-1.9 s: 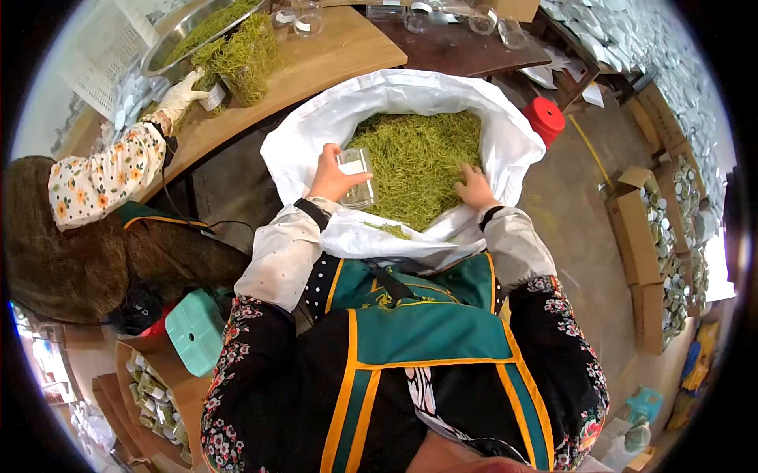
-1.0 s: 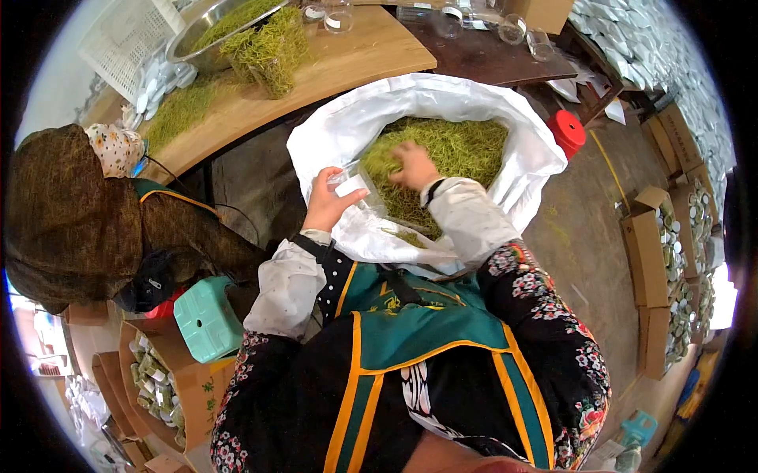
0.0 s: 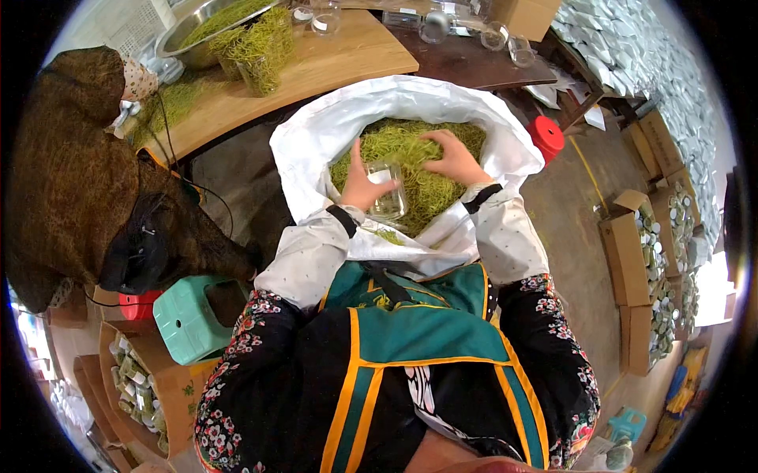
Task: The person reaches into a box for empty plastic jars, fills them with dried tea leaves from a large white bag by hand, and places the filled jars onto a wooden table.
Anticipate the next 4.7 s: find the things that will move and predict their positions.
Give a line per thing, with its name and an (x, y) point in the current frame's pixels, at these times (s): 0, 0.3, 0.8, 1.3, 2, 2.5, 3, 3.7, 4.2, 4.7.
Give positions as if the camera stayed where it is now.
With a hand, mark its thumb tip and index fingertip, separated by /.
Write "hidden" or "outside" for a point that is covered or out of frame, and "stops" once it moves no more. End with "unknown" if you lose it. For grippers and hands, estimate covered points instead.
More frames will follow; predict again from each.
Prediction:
clear plastic jar with white label: (386, 190) (391, 179) (383, 178) (384, 175) (380, 177) (350, 169) (374, 167) (394, 184) (390, 192) (365, 172)
left hand: (395, 183)/(362, 134) (379, 165)/(379, 175) (385, 192)/(377, 141) (388, 191)/(378, 150) (388, 194)/(372, 154) (359, 185)/(329, 152) (381, 185)/(355, 148) (399, 203)/(379, 165) (397, 208)/(378, 168) (373, 188)/(345, 153)
right hand: (426, 164)/(422, 133) (423, 174)/(429, 155) (409, 185)/(417, 171) (409, 154)/(419, 142) (389, 178)/(377, 165) (375, 170)/(389, 140) (453, 185)/(457, 163) (424, 181)/(407, 157) (402, 186)/(397, 175) (418, 164)/(425, 141)

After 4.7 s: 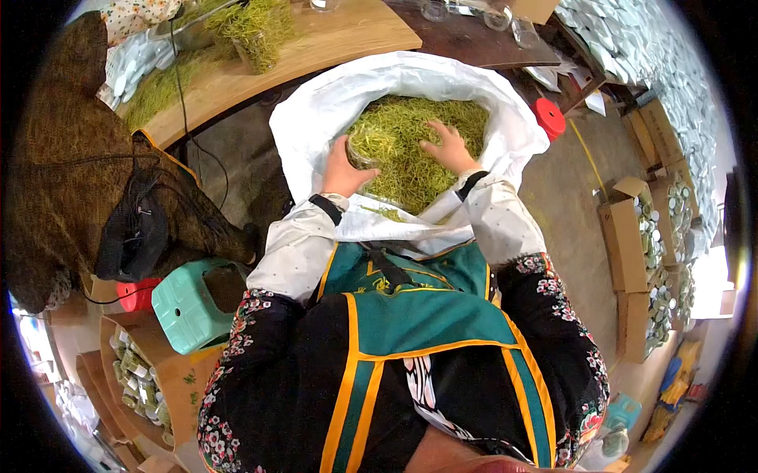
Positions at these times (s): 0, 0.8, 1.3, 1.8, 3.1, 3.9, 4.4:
clear plastic jar with white label: (367, 150) (368, 153) (367, 160) (398, 164) (372, 168) (384, 161) (397, 161)
left hand: (376, 167)/(347, 131) (380, 170)/(354, 136) (382, 179)/(352, 140) (406, 180)/(382, 140) (384, 182)/(355, 149) (405, 175)/(384, 136) (414, 160)/(374, 107)
right hand: (422, 142)/(429, 119) (443, 195)/(443, 165) (432, 157)/(453, 124) (431, 130)/(444, 119) (420, 128)/(428, 116) (409, 139)/(406, 130) (399, 179)/(413, 142)

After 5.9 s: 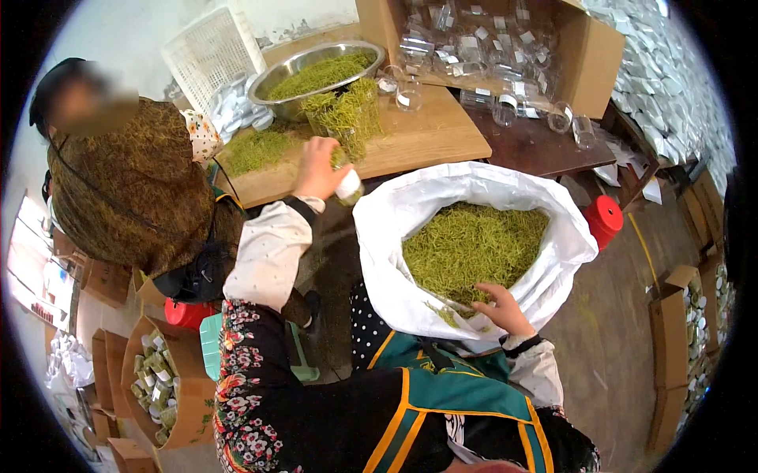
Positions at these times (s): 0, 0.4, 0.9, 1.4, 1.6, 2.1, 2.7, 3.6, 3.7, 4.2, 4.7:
clear plastic jar with white label: (343, 180) (310, 152) stops
clear plastic jar with white label: (505, 110) (505, 110) (505, 110) (505, 110) (504, 107) (510, 117) (469, 274) (438, 290) (435, 287) (435, 285) (440, 266)
left hand: (348, 163)/(336, 143) (331, 123)/(308, 90) (455, 167)/(445, 143) (441, 174)/(441, 139) (443, 174)/(441, 139) (437, 169)/(441, 140) (447, 203)/(452, 178) (431, 281)/(419, 284) (429, 279)/(418, 280) (433, 276)/(419, 280) (447, 268)/(431, 262)
right hand: (474, 303)/(479, 283) (480, 300)/(485, 282) (497, 259)/(496, 238) (520, 134)/(526, 116) (497, 107)/(518, 96) (516, 113)/(522, 110) (479, 284)/(487, 268) (482, 207)/(503, 196) (464, 208)/(486, 191) (487, 221)/(498, 202) (506, 239)/(528, 223)

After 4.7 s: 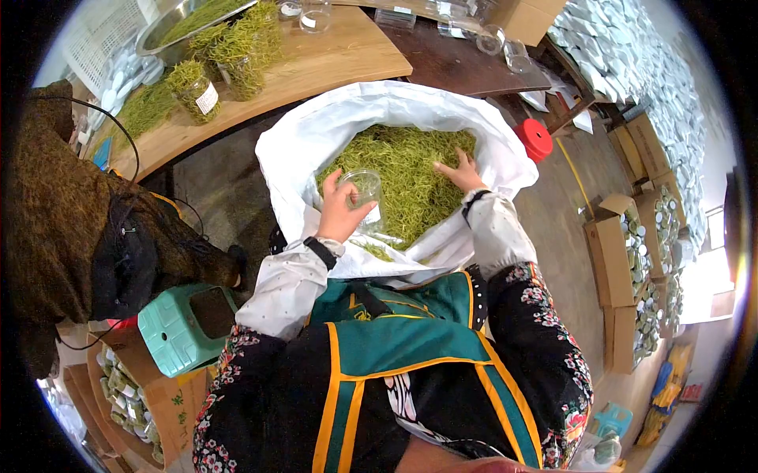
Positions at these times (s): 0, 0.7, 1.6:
clear plastic jar with white label: (362, 200) (383, 206) (390, 213)
left hand: (371, 201)/(352, 197) (391, 216)/(375, 176) (397, 228)/(379, 176)
right hand: (434, 162)/(457, 145) (450, 205)/(445, 185) (406, 223)/(389, 195)

